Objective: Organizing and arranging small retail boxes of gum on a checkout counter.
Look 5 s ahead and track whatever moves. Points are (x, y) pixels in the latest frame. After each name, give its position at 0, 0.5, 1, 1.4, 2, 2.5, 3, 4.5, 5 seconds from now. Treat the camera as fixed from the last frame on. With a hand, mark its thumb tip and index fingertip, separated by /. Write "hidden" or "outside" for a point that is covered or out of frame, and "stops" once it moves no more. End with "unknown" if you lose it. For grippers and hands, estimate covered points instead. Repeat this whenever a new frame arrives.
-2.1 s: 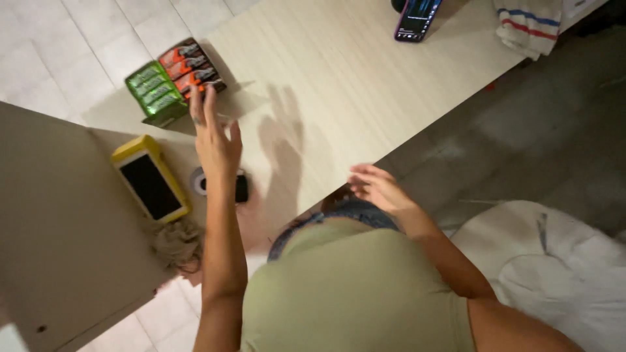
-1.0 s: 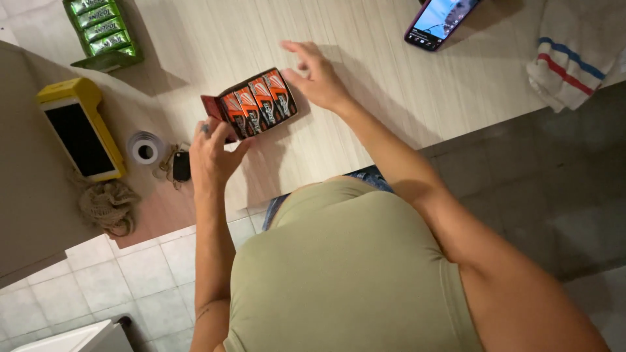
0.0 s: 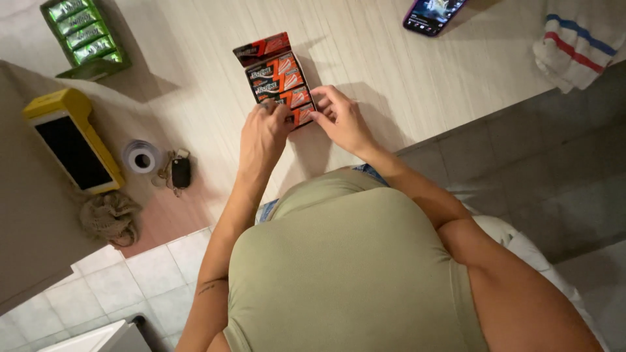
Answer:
orange and black gum pack: (294, 117) (288, 115) (335, 86) (333, 84) (333, 94) stops
orange and black gum pack: (286, 99) (283, 97) (283, 97) (286, 95) (327, 50) (324, 63) (327, 79) stops
orange and black gum pack: hidden hidden hidden hidden hidden (276, 76) (302, 85) (324, 64) (324, 64)
orange and black gum pack: hidden hidden hidden hidden hidden hidden hidden (299, 70) (321, 17)
left hand: (293, 126)/(287, 117) (290, 128)/(284, 115) (275, 109)/(271, 97) (270, 109)/(267, 98) (272, 93)/(269, 82) (270, 89)/(263, 74) (294, 91)/(293, 85) (283, 79)/(283, 73) (270, 93)/(278, 90)
right hand: (314, 113)/(313, 91) (311, 116)/(298, 113) (346, 77)/(338, 70) (339, 80)/(338, 71) (339, 47)/(332, 40) (333, 57)/(329, 49) (319, 77)/(314, 68) (305, 67)/(296, 49) (337, 9)/(342, 11)

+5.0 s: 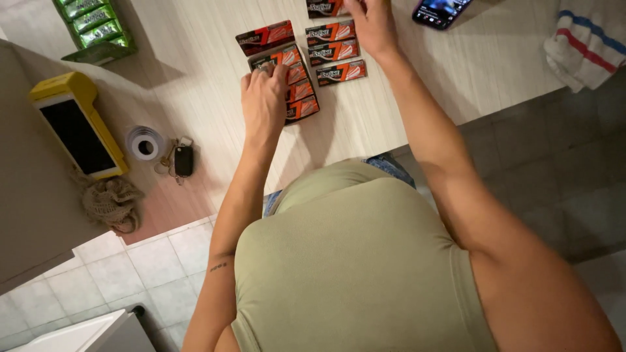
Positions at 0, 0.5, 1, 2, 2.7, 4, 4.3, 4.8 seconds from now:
orange and black gum pack: (330, 7) (328, 19) (327, 41) hidden hidden hidden hidden hidden
orange and black gum pack: hidden (287, 67) (298, 72) (328, 40) stops
orange and black gum pack: hidden hidden hidden (286, 77) (305, 80) (331, 61) stops
orange and black gum pack: hidden hidden hidden hidden hidden (293, 87) (311, 92) (338, 81)
left hand: (276, 82)/(284, 79) (273, 81)/(282, 76) (295, 79)/(293, 71) (290, 89)/(288, 86) (291, 88)/(292, 78) (298, 95)/(293, 87) (311, 94)/(306, 91) (273, 79)/(274, 61)
right hand: outside/(352, 1) (343, 13)/(334, 11) (341, 33)/(332, 31) (343, 30)/(342, 21) (315, 75)/(309, 58) (350, 53)/(356, 56) (344, 62)/(345, 64) (353, 78)/(358, 70)

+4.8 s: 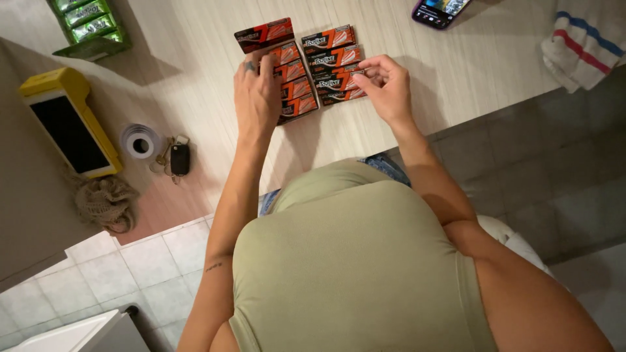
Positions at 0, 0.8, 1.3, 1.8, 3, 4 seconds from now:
orange and black gum pack: hidden hidden (282, 55) (290, 69) (331, 54) (332, 53)
orange and black gum pack: hidden hidden hidden hidden (285, 57) (336, 71)
left hand: (272, 78)/(274, 60) (272, 87)/(281, 82) (277, 86)/(274, 70) (276, 77)/(277, 74) (264, 71)/(273, 56) (288, 105)/(288, 78)
right hand: (353, 77)/(358, 69) (356, 73)/(359, 70) (356, 78)/(359, 74) (350, 78)/(349, 73) (345, 55)/(347, 47) (353, 65)/(359, 59)

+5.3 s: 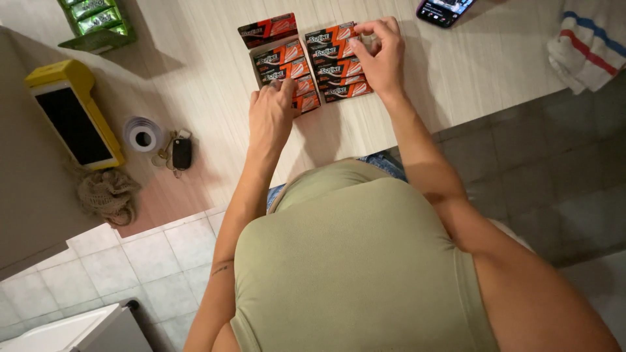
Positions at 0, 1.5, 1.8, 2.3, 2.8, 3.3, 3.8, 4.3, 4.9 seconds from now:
orange and black gum pack: (297, 98) (339, 69) (339, 68) (339, 68) hidden hidden hidden hidden hidden
orange and black gum pack: hidden hidden (288, 52) (289, 54) (320, 78) (335, 39) stops
orange and black gum pack: hidden hidden (295, 70) (295, 70) (293, 71) (291, 71) (319, 77) (343, 68) (343, 62)
left hand: (291, 109)/(291, 92) (283, 74)/(275, 54) (272, 70)/(273, 54) (268, 61)/(272, 51) (319, 82)/(312, 79) (272, 82)/(283, 67) (311, 80)/(311, 75) (294, 113)/(295, 82) (300, 96)/(303, 89)
right hand: (353, 39)/(355, 32) (353, 67)/(366, 61) (359, 66)/(369, 58) (377, 67)/(382, 66) (330, 82)/(329, 66) (354, 36)/(356, 24) (328, 76)/(327, 55) (359, 61)/(360, 52) (350, 69)/(357, 61)

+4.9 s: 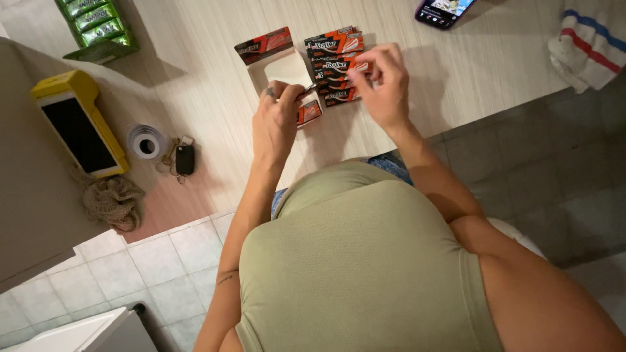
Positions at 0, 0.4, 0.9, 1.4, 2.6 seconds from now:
orange and black gum pack: (304, 93) (342, 102) (353, 114) (347, 119) (347, 119)
orange and black gum pack: (306, 112) (306, 112) (306, 117) (307, 128) (290, 124)
left hand: (300, 100)/(303, 92) (308, 115)/(309, 96) (295, 118)/(296, 104) (296, 127)/(298, 121) (287, 132)/(287, 124)
right hand: (349, 71)/(357, 64) (352, 97)/(359, 84) (362, 107)/(374, 97) (357, 107)/(365, 105) (311, 109)/(310, 110)

